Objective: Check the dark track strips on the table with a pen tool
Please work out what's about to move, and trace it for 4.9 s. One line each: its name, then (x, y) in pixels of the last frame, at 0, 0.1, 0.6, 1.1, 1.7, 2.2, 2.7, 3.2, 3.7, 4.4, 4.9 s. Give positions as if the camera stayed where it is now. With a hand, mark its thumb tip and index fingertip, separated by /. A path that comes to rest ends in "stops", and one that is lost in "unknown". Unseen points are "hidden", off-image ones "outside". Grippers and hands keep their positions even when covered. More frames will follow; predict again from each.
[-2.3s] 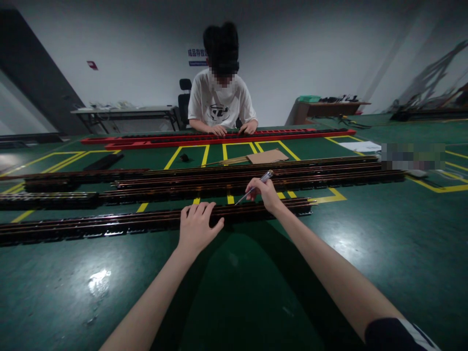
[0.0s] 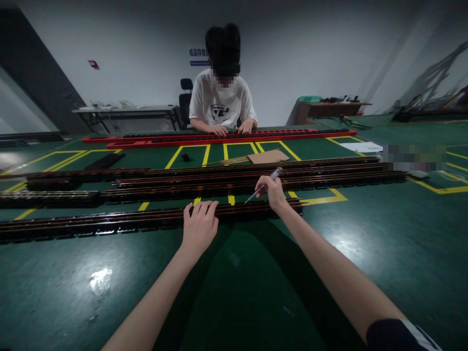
long dark track strip: (152, 220) (152, 220) (151, 220) (149, 221) (149, 220) (148, 221) (147, 220) (144, 221) (142, 221) stops
left hand: (213, 214)/(218, 204) (213, 214)/(218, 204) (211, 214)/(217, 203) (207, 215)/(218, 205) (221, 217)/(219, 205) (222, 216)/(218, 207) (220, 215)/(219, 205) (218, 214)/(219, 204) (218, 214)/(219, 204) (213, 214)/(218, 203) (209, 215)/(219, 204)

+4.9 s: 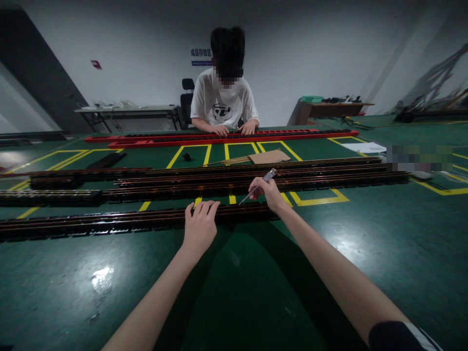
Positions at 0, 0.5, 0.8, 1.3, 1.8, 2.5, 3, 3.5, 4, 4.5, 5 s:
silver pen tool: (258, 186) (260, 186) (262, 186) (264, 185) (266, 186) (259, 187) (259, 187) (269, 187) (275, 186) (275, 182) (230, 203)
long dark track strip: (141, 221) (141, 221) (140, 221) (138, 221) (136, 221) (134, 222) (133, 223) (133, 223) (133, 223) (131, 222) (95, 223)
left hand: (210, 215)/(220, 204) (221, 217)/(220, 205) (224, 216)/(220, 206) (217, 215)/(220, 204) (215, 215)/(220, 205) (211, 216)/(222, 205) (224, 217)/(221, 204) stops
right hand: (254, 182)/(251, 190) (255, 182)/(253, 190) (258, 181)/(256, 189) (260, 181)/(258, 189) (262, 181)/(259, 189) (255, 182)/(252, 191) (254, 183)/(253, 191) (267, 181)/(263, 190) (273, 179)/(270, 188) (273, 176)/(269, 185) (225, 206)/(222, 203)

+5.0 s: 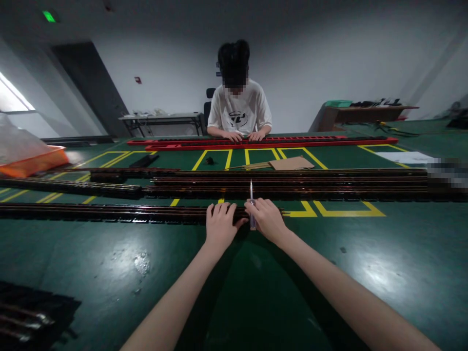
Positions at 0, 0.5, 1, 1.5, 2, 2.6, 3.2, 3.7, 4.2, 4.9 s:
silver pen tool: (252, 207) (250, 207) (250, 219) (222, 235) (149, 260) (97, 274) (99, 261) (80, 275) (76, 285) (214, 229)
long dark track strip: (140, 214) (138, 219) (135, 237) (66, 264) outside outside outside outside outside (60, 295)
left hand: (244, 217)/(235, 206) (241, 217)/(229, 202) (240, 228)/(226, 216) (210, 244)/(199, 228) (142, 247)/(138, 247) (97, 255)/(100, 256) (98, 243)/(102, 247) (78, 255)/(85, 258) (71, 260)/(82, 261) (247, 318)/(245, 310)
right hand: (247, 209)/(244, 206) (246, 216)/(246, 208) (245, 227)/(244, 219) (218, 243)/(216, 234) (152, 269)/(145, 257) (93, 285)/(94, 272) (98, 269)/(99, 261) (75, 287)/(79, 275) (75, 293)/(78, 280) (213, 235)/(208, 228)

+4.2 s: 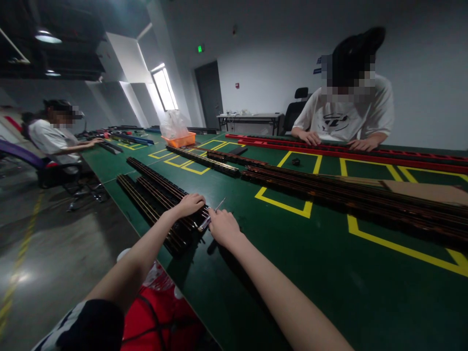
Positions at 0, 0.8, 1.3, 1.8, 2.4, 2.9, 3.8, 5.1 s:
silver pen tool: (211, 216) (305, 225) (343, 237) (397, 233) (401, 223) (408, 225) (395, 231) (396, 237)
long dark track strip: (164, 186) (187, 190) stops
long dark track strip: (351, 208) (351, 208) (351, 208) (351, 208) (351, 208) (375, 227) (364, 242) (369, 249)
left hand: (203, 202)/(205, 205) (354, 319)/(348, 311) unknown
right hand: (211, 221)/(210, 215) (304, 230)/(298, 222) (337, 240)/(330, 233) (388, 237)/(378, 227) (385, 223)/(387, 217) (391, 224)/(392, 221) (390, 228)/(382, 227) (390, 230)/(390, 235)

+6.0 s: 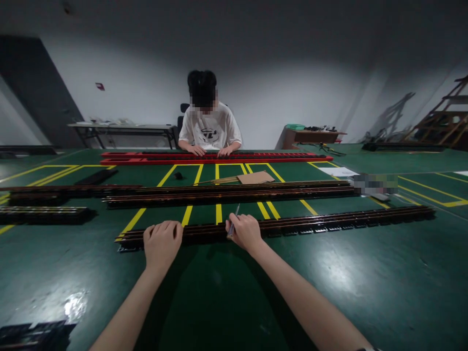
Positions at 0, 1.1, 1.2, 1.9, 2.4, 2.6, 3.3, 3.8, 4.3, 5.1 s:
silver pen tool: (234, 222) (237, 224) (237, 224) (238, 225) (236, 225) (236, 225) (207, 229) (183, 233) (149, 252) (144, 250)
long dark track strip: (282, 227) (257, 233) (255, 233) (254, 233) (256, 232) (256, 232) (246, 231) (244, 233) (232, 232) (232, 232)
left hand: (181, 225)/(182, 225) (131, 237)/(131, 228) (130, 238)/(127, 229) (107, 241)/(114, 235) (117, 235)/(132, 232) (119, 235)/(135, 233) (117, 233)/(135, 234) (117, 233)/(132, 233) (110, 232)/(124, 231) (110, 231)/(124, 229)
right hand: (228, 221)/(231, 223) (231, 221)/(236, 224) (231, 222)/(236, 224) (231, 222)/(236, 224) (230, 222)/(235, 224) (230, 221)/(235, 223) (198, 230)/(195, 224) (161, 234)/(165, 237) (131, 252)/(133, 252) (124, 253)/(128, 255)

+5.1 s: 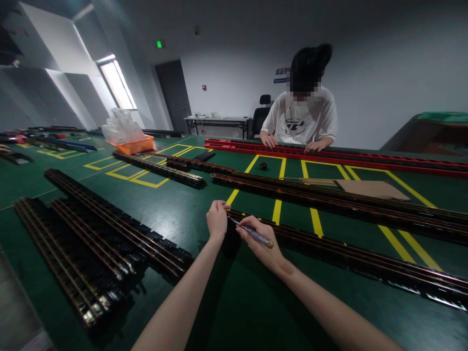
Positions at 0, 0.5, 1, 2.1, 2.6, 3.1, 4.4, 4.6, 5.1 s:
silver pen tool: (252, 232) (255, 234) (259, 235) (282, 242) (284, 244) (289, 244) (310, 250) (315, 252) (314, 252)
long dark track strip: (351, 256) (351, 257) (351, 258) (368, 264) (372, 266) (376, 269) (380, 268) stops
left hand: (220, 203)/(227, 204) (222, 203)/(229, 205) (223, 203)/(230, 205) (233, 207)/(236, 210) (235, 208)/(237, 211) (250, 212)/(250, 217) stops
right hand: (238, 228)/(238, 230) (242, 227)/(240, 231) (245, 227)/(244, 231) (263, 233)/(262, 237) (265, 234)/(264, 238) (269, 235)/(268, 238) (285, 239)/(285, 242) (290, 237)/(290, 241) (289, 240)/(290, 245)

